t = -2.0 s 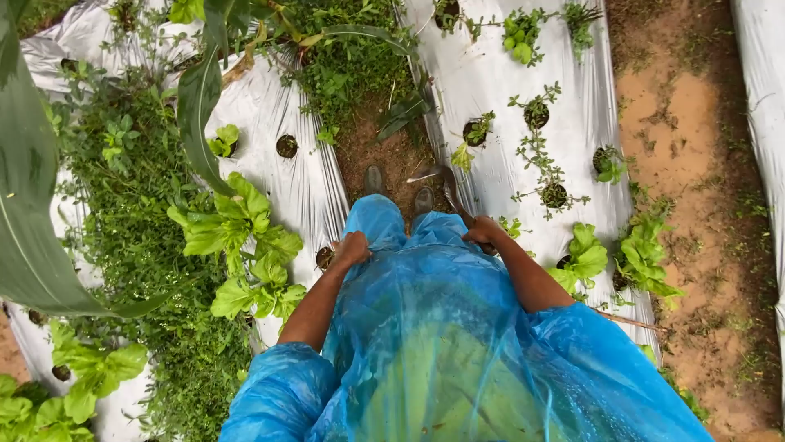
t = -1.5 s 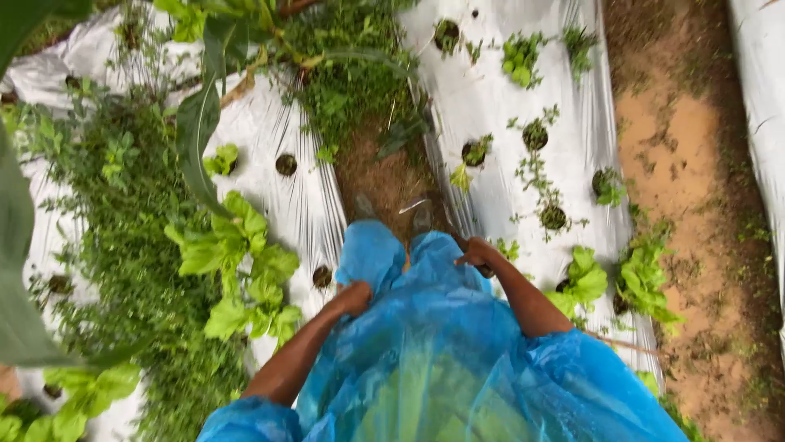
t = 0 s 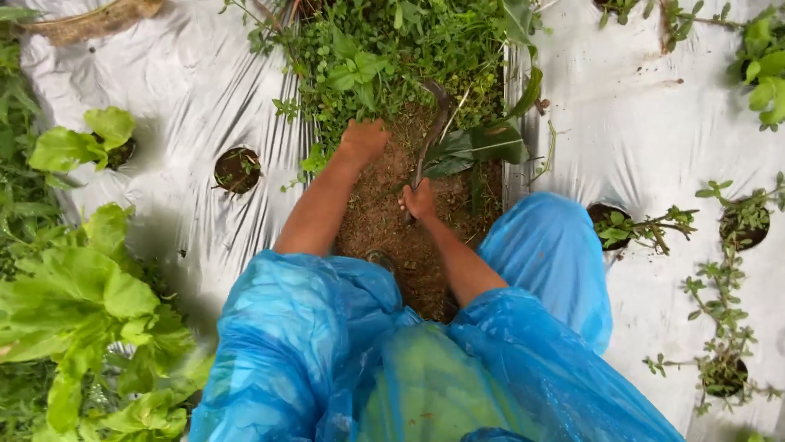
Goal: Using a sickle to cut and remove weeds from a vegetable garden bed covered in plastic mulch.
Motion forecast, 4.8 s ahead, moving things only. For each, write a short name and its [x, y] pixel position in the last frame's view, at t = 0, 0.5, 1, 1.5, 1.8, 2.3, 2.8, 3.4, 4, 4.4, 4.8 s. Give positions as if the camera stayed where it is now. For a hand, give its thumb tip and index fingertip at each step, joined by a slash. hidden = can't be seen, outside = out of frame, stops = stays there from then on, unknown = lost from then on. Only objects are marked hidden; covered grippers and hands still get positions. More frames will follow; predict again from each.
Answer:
curved metal sickle: [430, 139] [433, 127] [437, 125] [410, 141] [456, 103] [442, 104] [409, 138] [393, 150] [402, 148] [420, 134] [465, 102]
broad-leaved weed sprig: [356, 69] [356, 69] [340, 72] [349, 58] [349, 58] [349, 58] [313, 93] [306, 127] [291, 127] stops
left hand: [374, 153]/[383, 144] [359, 93]/[368, 88] [372, 116]/[376, 97] [351, 125]/[350, 131] [349, 123]/[349, 130] [356, 126]/[355, 128] [364, 113]/[362, 81] [352, 127]/[350, 130] [365, 115]/[350, 98] [385, 127]/[358, 89] [350, 127]/[352, 133]
right hand: [406, 186]/[426, 177] [409, 176]/[417, 175] [418, 177]/[423, 174] [393, 189]/[402, 178] [415, 144]/[423, 138] [409, 152]/[424, 144] [396, 188]/[411, 177] [388, 189]/[391, 187] [397, 194]/[412, 180] [406, 185]/[424, 176] [416, 149]/[432, 147]

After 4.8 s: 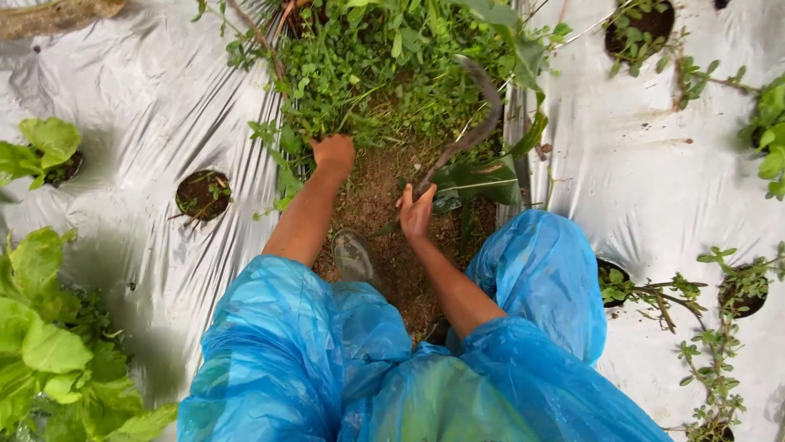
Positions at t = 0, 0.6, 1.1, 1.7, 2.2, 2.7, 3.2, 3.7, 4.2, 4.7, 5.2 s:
curved metal sickle: [466, 140] [431, 152] [445, 143] [435, 141] [421, 137] [426, 126] [397, 145] [382, 160] [369, 175] [426, 125] [387, 161]
left hand: [341, 154]/[343, 160] [347, 150]/[346, 152] [335, 158]/[335, 164] [341, 158]/[349, 136] [345, 137]/[354, 103] [345, 138]/[327, 107] [338, 140]/[325, 120] [340, 142]/[325, 130] [341, 137]/[333, 108] [362, 156]/[338, 124] [348, 167]/[333, 146]
right hand: [411, 185]/[427, 182] [390, 204]/[396, 201] [402, 191]/[406, 188] [404, 197]/[408, 196] [396, 191]/[415, 184] [402, 178]/[409, 177] [381, 204]/[384, 201] [378, 216]/[380, 213] [369, 220]/[371, 214] [398, 184]/[405, 181] [380, 223]/[385, 218]

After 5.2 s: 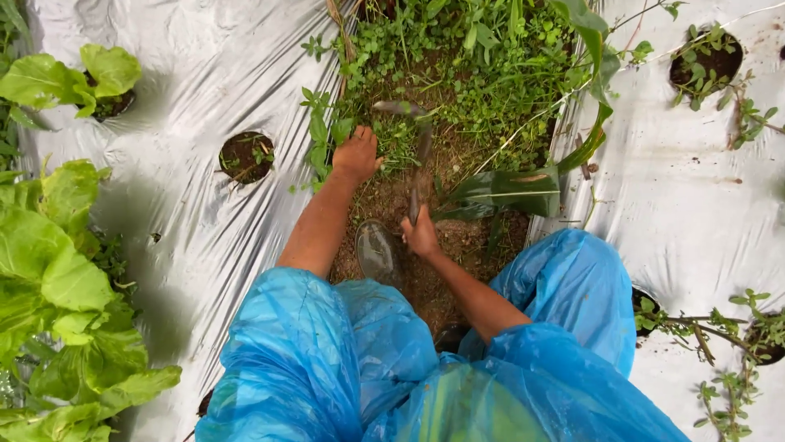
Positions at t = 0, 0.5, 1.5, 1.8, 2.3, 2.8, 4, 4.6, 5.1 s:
curved metal sickle: [422, 157] [407, 195] [430, 149] [427, 121] [416, 162] [409, 173] [407, 193] [457, 163] [465, 157]
broad-leaved weed sprig: [324, 133] [324, 133] [324, 133] [320, 145] [325, 166] [322, 177] [329, 163] stops
clump of small-leaved weeds: [395, 147] [395, 147] [395, 147] [395, 147] [395, 147] [386, 159] [394, 172] [394, 172] [413, 140]
left hand: [382, 157]/[370, 135] [384, 174]/[371, 134] [366, 160]/[360, 104] [364, 153]/[349, 115] [373, 165]/[364, 146] [371, 172]/[368, 173] [373, 184]/[368, 126] [378, 198]/[383, 147] [381, 134]/[386, 125]
right hand: [405, 218]/[410, 213] [400, 243]/[404, 239] [416, 209]/[436, 194] [414, 185]/[428, 171] [413, 224]/[420, 215] [408, 233]/[410, 225] [403, 234]/[408, 225] [437, 231]/[445, 224] [438, 224]/[447, 214]

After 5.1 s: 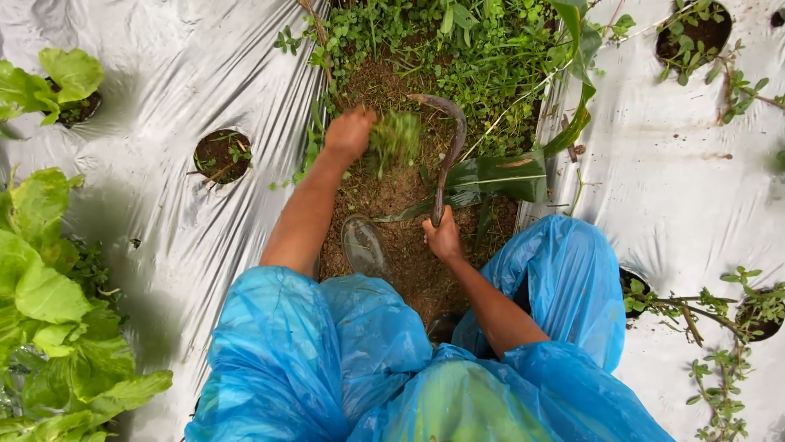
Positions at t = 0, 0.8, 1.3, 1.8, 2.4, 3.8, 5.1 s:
curved metal sickle: [453, 150] [452, 152] [451, 153] [450, 155] [397, 185] [458, 142] [423, 175]
broad-leaved weed sprig: [310, 150] [303, 157] [306, 129] [311, 160] [296, 145] [325, 100] hidden
clump of small-leaved weeds: [395, 138] [389, 124] [389, 124] [389, 124] [389, 124] [401, 122] [407, 131]
left hand: [364, 130]/[370, 120] [343, 164]/[344, 154] [345, 130]/[347, 117] [338, 169]/[336, 171] [330, 144]/[327, 153] [366, 108]/[368, 101] [405, 170]/[413, 101]
right hand: [428, 219]/[437, 209] [428, 219]/[434, 212] [429, 219]/[434, 216] [428, 223]/[433, 219] [406, 240]/[414, 231] [442, 208]/[450, 205] [399, 223]/[401, 224]

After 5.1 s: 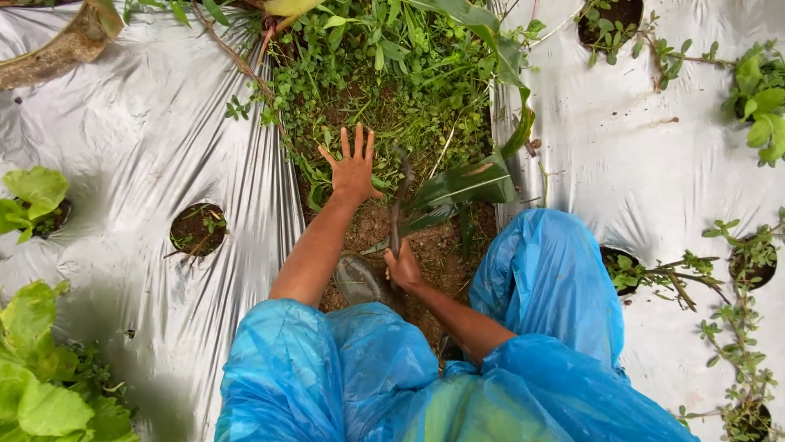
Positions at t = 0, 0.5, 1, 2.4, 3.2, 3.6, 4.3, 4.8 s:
curved metal sickle: [400, 199] [403, 201] [401, 206] [398, 178] [457, 134] [461, 123] [429, 131] [463, 120]
left hand: [382, 198]/[372, 132] [357, 188]/[361, 139] [350, 180]/[359, 138] [359, 193]/[343, 136] [360, 190]/[342, 137] [362, 192]/[344, 139] [357, 192]/[341, 140] [355, 192]/[338, 142]
right hand: [388, 250]/[390, 250] [389, 250]/[392, 245] [388, 260]/[395, 249] [398, 233]/[404, 231] [408, 171]/[414, 172] [411, 176]/[417, 176] [395, 183]/[401, 185] [411, 170]/[414, 172]

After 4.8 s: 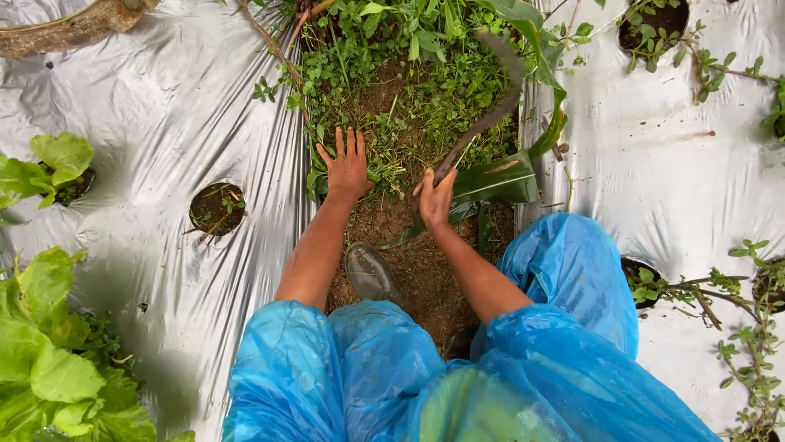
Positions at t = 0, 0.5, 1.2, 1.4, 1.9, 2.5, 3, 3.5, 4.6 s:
curved metal sickle: [488, 120] [467, 124] [484, 133] [409, 179] [479, 128] [489, 120] [455, 122] [410, 111] [403, 161]
left hand: [372, 185]/[359, 134] [371, 185]/[359, 134] [371, 184]/[359, 136] [371, 185]/[359, 137] [371, 184]/[357, 136] [373, 185]/[348, 128] [370, 186]/[347, 127] [370, 188]/[346, 130] [386, 138]/[363, 90]
right hand: [431, 167]/[434, 169] [418, 180]/[421, 185] [426, 172]/[432, 173] [393, 231]/[397, 230] [425, 165]/[434, 162] [440, 160]/[444, 163] [422, 177]/[425, 180] [405, 172]/[409, 175] [408, 221]/[414, 215]

